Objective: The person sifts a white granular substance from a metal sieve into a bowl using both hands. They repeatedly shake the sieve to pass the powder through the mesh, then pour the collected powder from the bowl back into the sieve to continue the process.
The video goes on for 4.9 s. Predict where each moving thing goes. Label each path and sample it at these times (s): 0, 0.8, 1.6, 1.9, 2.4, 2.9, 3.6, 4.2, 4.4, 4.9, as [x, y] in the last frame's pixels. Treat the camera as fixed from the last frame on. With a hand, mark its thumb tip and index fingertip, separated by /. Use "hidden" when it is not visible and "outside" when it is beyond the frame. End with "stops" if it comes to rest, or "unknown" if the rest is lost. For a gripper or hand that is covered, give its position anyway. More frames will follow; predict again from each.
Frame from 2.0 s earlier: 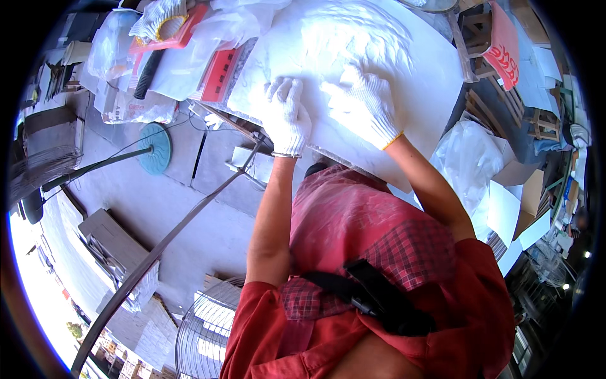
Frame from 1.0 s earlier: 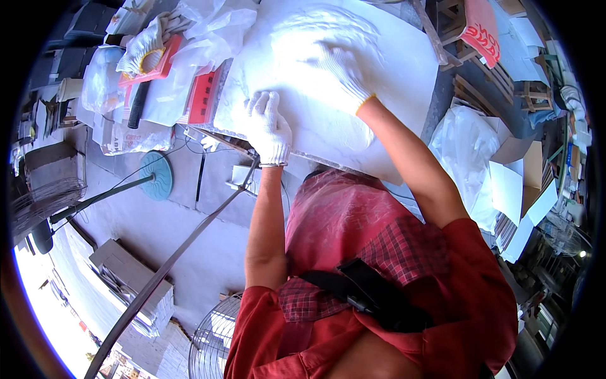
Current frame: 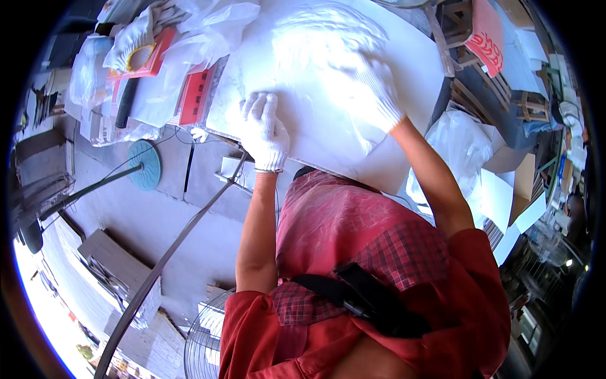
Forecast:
flat rectangular scraper: hidden hidden hidden hidden hidden [332, 75] [317, 71] [304, 68] stops
left hand: [267, 114]/[275, 97] [268, 112]/[274, 96] [267, 113]/[274, 97] [268, 112]/[273, 94] [269, 112]/[274, 96] [268, 110]/[274, 94] [255, 119]/[250, 92] [260, 119]/[258, 92] [261, 120]/[261, 95] [261, 117]/[263, 94]
right hand: [339, 91]/[331, 70] [354, 135]/[339, 117] [333, 103]/[325, 80] [332, 102]/[321, 83] [309, 94]/[301, 79] [316, 94]/[309, 72] [257, 86]/[256, 72] [306, 97]/[296, 77] [332, 146]/[315, 127] [320, 82]/[312, 61]

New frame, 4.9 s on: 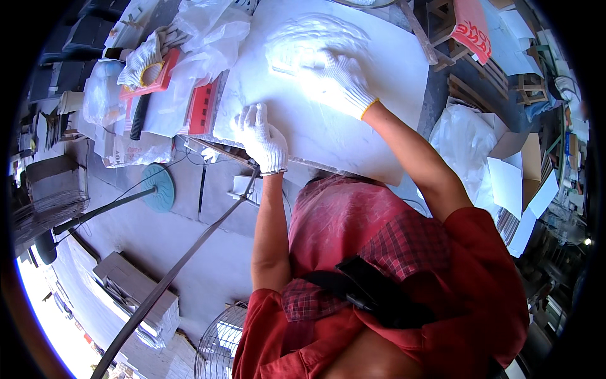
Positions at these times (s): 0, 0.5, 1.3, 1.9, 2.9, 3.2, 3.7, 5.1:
flat rectangular scraper: [295, 74] [298, 73] [348, 82] [390, 94] [425, 153] [425, 161] stops
left hand: [263, 125]/[263, 104] [265, 123]/[264, 104] [262, 122]/[264, 107] [289, 90]/[268, 84] [368, 93]/[370, 63] [378, 77]/[375, 52] [422, 97]/[422, 78] [340, 44]/[333, 31]
right hand: [313, 88]/[303, 71] [318, 97]/[308, 79] [354, 156]/[339, 146] [378, 102]/[383, 73] [426, 145]/[430, 124] [427, 155]/[431, 133] stops

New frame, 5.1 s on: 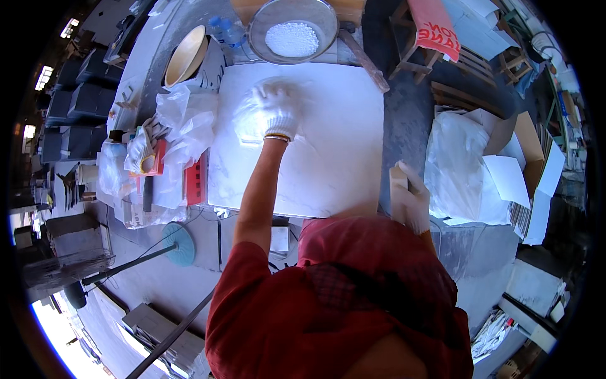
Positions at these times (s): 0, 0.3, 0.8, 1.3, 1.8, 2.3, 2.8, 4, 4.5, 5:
metal mesh sieve: [293, 31] [293, 31] [293, 31] [293, 31] [293, 31] [295, 32] [294, 29] [306, 5] [301, 51] [299, 52]
small white bowl: hidden hidden hidden hidden hidden hidden hidden [301, 75] [305, 110] [306, 115]
flat rectangular scraper: [399, 191] [381, 193] [349, 161] [340, 157] [346, 160] stops
left hand: [297, 100]/[290, 89] [339, 135]/[333, 117] [308, 157]/[313, 137] [305, 132]/[302, 105] [260, 79]/[252, 73] [253, 61]/[241, 65] [249, 53]/[248, 59] [271, 66]/[274, 72] [272, 107]/[276, 112] [272, 108]/[277, 114]
right hand: [396, 186]/[399, 164] [378, 189]/[380, 165] [340, 164]/[342, 137] [331, 158]/[330, 139] [349, 57]/[357, 50] [330, 29]/[335, 27] [333, 30]/[332, 29] [364, 23]/[367, 17] [362, 64]/[369, 54] [370, 68]/[383, 55]

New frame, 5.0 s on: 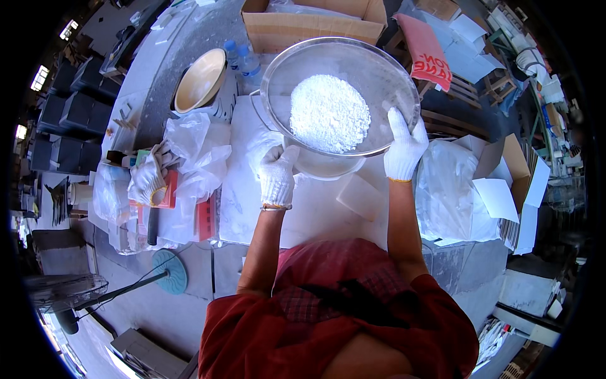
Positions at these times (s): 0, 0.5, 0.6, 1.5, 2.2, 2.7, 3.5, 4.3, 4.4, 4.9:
metal mesh sieve: [340, 98] [351, 92] [355, 90] [364, 81] [367, 79] [368, 72] [348, 71] [322, 78] [324, 75] [408, 67]
small white bowl: [326, 154] [328, 146] [330, 145] [338, 133] [341, 131] [339, 132] [338, 125] [331, 126] [328, 124] [349, 132]
left hand: [293, 146]/[297, 151] [295, 140]/[298, 145] [297, 138]/[299, 143] [302, 132]/[303, 139] [303, 131]/[302, 144] [300, 136]/[297, 144] [294, 137]/[292, 143] [300, 135]/[296, 141] [297, 136]/[295, 140] [331, 143]/[331, 142]
right hand: [391, 113]/[401, 99] [403, 111]/[412, 97] [406, 112]/[416, 97] [413, 104]/[421, 92] [416, 101]/[424, 87] [420, 93]/[432, 81] [402, 98]/[412, 78] [389, 95]/[390, 69] [399, 93]/[402, 68] [466, 103]/[481, 95]

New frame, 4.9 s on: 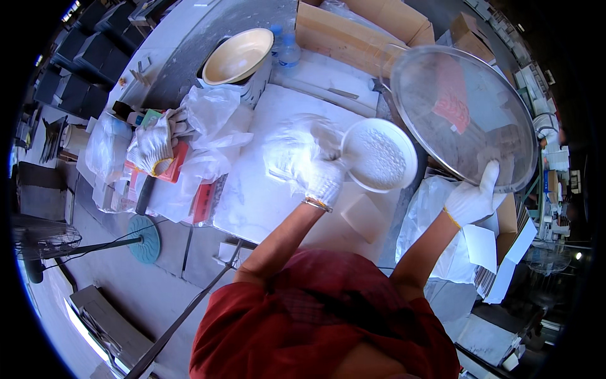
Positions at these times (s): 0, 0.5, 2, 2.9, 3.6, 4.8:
metal mesh sieve: [461, 118] [448, 124] [422, 131] [248, 37] [232, 51] [232, 51]
small white bowl: [378, 155] [370, 132] [343, 83] stops
beige basin: [238, 57] [238, 57] [237, 55] [285, 174] [343, 166] [343, 156]
left hand: [351, 159]/[350, 157] [341, 131]/[340, 131] [235, 64]/[258, 68] [276, 219]/[288, 228] [319, 199]/[326, 210] [326, 148]/[317, 132]
right hand: [492, 162]/[505, 157] [465, 166]/[483, 163] [433, 171]/[431, 162] [291, 38]/[291, 38] [382, 176]/[373, 162] [348, 174]/[354, 166]

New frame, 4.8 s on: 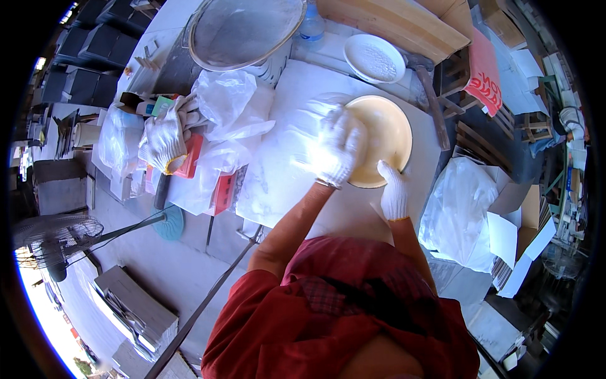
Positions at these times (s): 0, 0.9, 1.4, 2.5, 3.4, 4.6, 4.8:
beige basin: [375, 141] [389, 135] [379, 84] outside outside [236, 2] outside
left hand: [356, 132]/[347, 114] [342, 110]/[345, 90] [313, 129]/[306, 107] [310, 125]/[307, 113] [308, 126]/[303, 114] stops
right hand: [380, 161]/[385, 151] [409, 156]/[410, 142] [408, 103]/[411, 87] outside outside outside outside

